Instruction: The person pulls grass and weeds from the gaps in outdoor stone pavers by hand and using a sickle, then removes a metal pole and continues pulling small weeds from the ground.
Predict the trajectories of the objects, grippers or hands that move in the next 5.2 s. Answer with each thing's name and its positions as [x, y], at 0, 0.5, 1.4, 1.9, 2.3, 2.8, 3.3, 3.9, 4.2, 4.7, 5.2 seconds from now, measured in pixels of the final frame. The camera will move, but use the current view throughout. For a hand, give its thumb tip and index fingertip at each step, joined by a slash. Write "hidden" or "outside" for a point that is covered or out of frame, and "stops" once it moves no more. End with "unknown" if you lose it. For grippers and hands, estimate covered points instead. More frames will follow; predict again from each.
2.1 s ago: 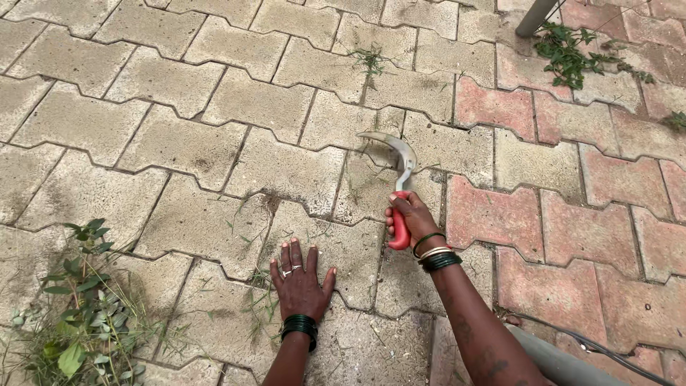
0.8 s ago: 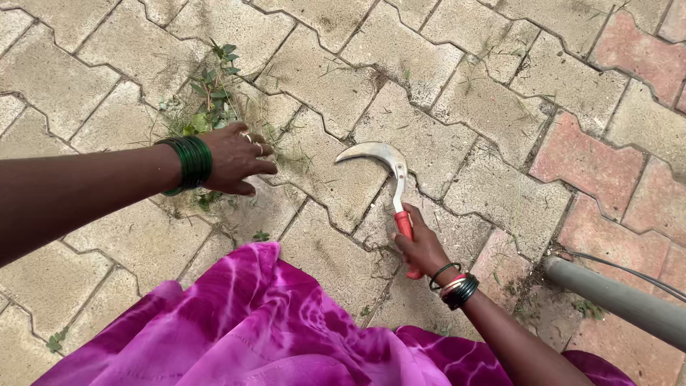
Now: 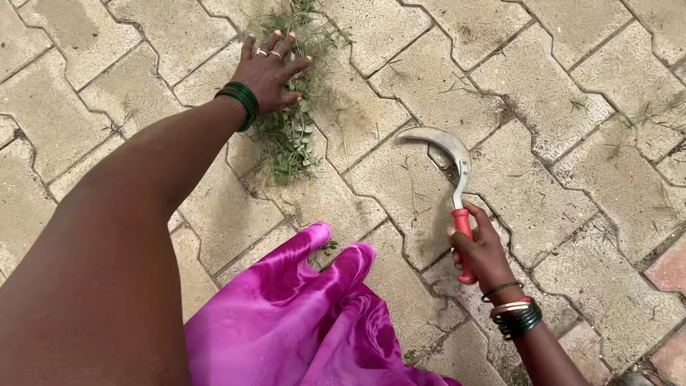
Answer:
sickle with red handle: [461, 188] [559, 191] [672, 237] [428, 240] [452, 123] [417, 126] [329, 169] [556, 168] [547, 96] [505, 164] [465, 168]
pile of pulled weeds and grass: [287, 96] [406, 69] [453, 73] [453, 73] [463, 67] [451, 69] [458, 71] [485, 78] [479, 69] [371, 76] [371, 76]
left hand: [295, 100]/[302, 64] [412, 146]/[419, 105] [343, 128]/[349, 123] [328, 148]/[327, 114] [354, 73]/[349, 50] [261, 81]/[250, 53] [411, 105]/[408, 90] [338, 153]/[350, 121] [358, 150]/[386, 120] [351, 147]/[363, 114] [336, 171]/[359, 158]
right hand: [449, 234]/[461, 204] [527, 220]/[550, 204] [610, 241]/[638, 238] [429, 298]/[438, 253] [425, 172]/[445, 141] [397, 167]/[411, 143] [339, 207]/[341, 170] [558, 210]/[554, 187] [534, 118]/[534, 114] [474, 197]/[486, 183] [438, 221]/[461, 186]

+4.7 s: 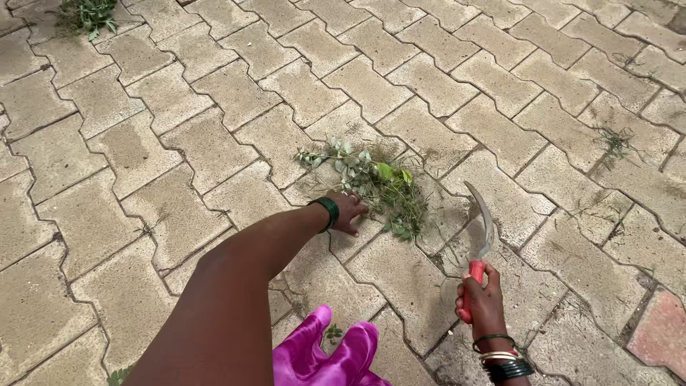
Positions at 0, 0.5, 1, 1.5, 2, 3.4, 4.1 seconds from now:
sickle with red handle: [486, 247] [454, 250] [449, 271] [518, 285] [434, 246] [432, 305] [401, 323]
pile of pulled weeds and grass: [373, 182] [373, 182] [373, 182] [365, 173] [328, 165] stops
left hand: [357, 237]/[365, 210] [345, 258]/[364, 246] [366, 283]/[396, 280] [387, 222]/[403, 213] [332, 213]/[332, 208] [317, 252]/[323, 247] [284, 235]/[302, 223]
right hand: [465, 275]/[474, 264] [438, 296]/[453, 265] [443, 313]/[456, 284] [488, 325]/[503, 308] [427, 287]/[442, 261] [428, 367]/[437, 325] outside/[409, 341]

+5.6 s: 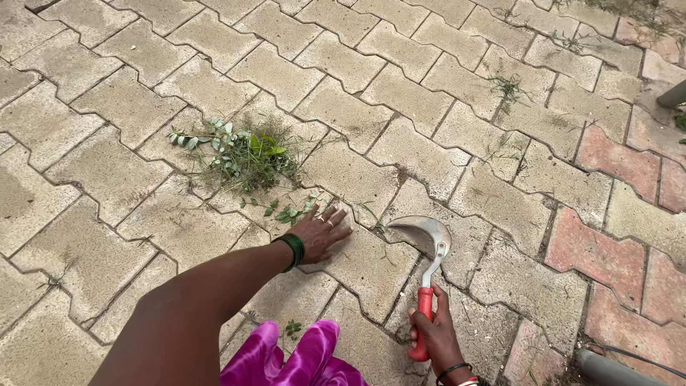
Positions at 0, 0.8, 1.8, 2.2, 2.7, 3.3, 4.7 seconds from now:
sickle with red handle: [433, 268] [406, 263] [451, 243] [438, 239] [446, 212] [467, 221] outside
left hand: [337, 255]/[351, 229] [329, 290]/[354, 280] [292, 226]/[314, 214] [302, 231]/[318, 220] [302, 238]/[323, 229] [300, 244]/[335, 238] [337, 262]/[361, 256]
right hand: [411, 311]/[430, 284] [396, 306]/[405, 281] [433, 282]/[449, 255] [427, 292]/[442, 255] [432, 249]/[446, 223] [447, 240]/[455, 231] outside

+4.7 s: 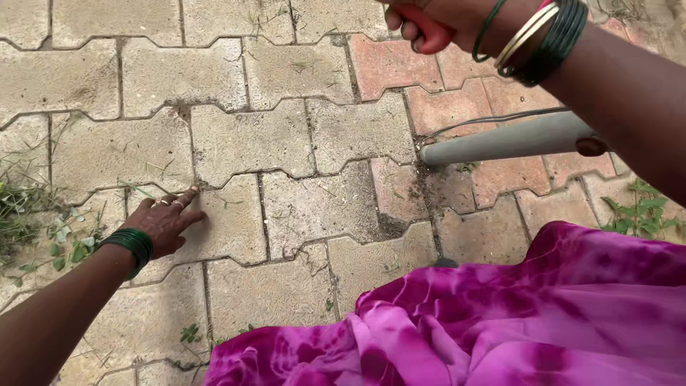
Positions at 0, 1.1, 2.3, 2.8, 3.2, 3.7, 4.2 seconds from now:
sickle with red handle: [416, 21] [543, 92] [529, 86] [530, 106] [528, 107] [530, 117] [521, 122]
left hand: [181, 241]/[203, 215] [457, 232]/[460, 215] [488, 171]/[479, 154] [469, 200]/[462, 194] [441, 181]/[432, 182] [464, 188]/[458, 185] [429, 219]/[425, 213]
right hand: [409, 18]/[410, 6] [589, 105]/[575, 84] [567, 113]/[552, 84] [563, 133]/[550, 108] [566, 136]/[547, 111] [564, 144]/[547, 116] [558, 160]/[544, 133]

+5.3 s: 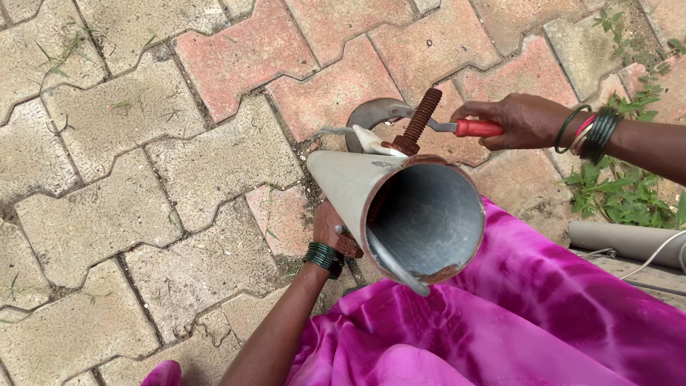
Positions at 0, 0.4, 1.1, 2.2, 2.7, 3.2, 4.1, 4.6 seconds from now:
sickle with red handle: [431, 122] [436, 86] [440, 127] [459, 70] [431, 70] [417, 81] [362, 177] [406, 159]
small green weed tuft: hidden hidden hidden hidden hidden hidden [323, 234] [302, 185]
left hand: [352, 200]/[346, 212] [345, 199]/[340, 204] [354, 210]/[346, 208] [325, 198]/[320, 199] [326, 222]/[327, 214] [321, 224]/[325, 219] [312, 232]/[311, 229] [331, 224]/[320, 192]
right hand: [482, 146]/[457, 114] [480, 142]/[460, 112] [486, 156]/[464, 126] [485, 133]/[472, 99] [518, 162]/[475, 106] [507, 177]/[484, 129] [490, 197]/[469, 162] [474, 192]/[449, 163]

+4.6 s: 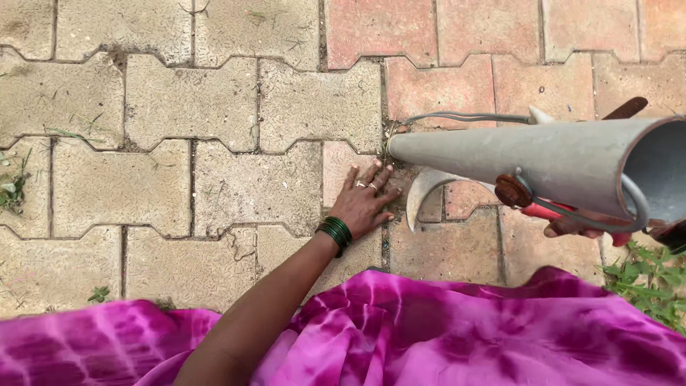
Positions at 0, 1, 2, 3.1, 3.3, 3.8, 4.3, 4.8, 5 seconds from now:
sickle with red handle: [477, 182] [326, 128] [259, 69] outside outside outside outside outside outside
small green weed tuft: [386, 159] [263, 131] [263, 131] [263, 131] hidden hidden hidden hidden hidden
left hand: [386, 206]/[390, 174] outside [77, 26]/[96, 3] outside outside outside [63, 8]/outside outside outside
right hand: [530, 238]/[515, 203] [335, 179]/[330, 159] [247, 106]/[257, 100] outside [249, 2]/outside outside outside outside outside

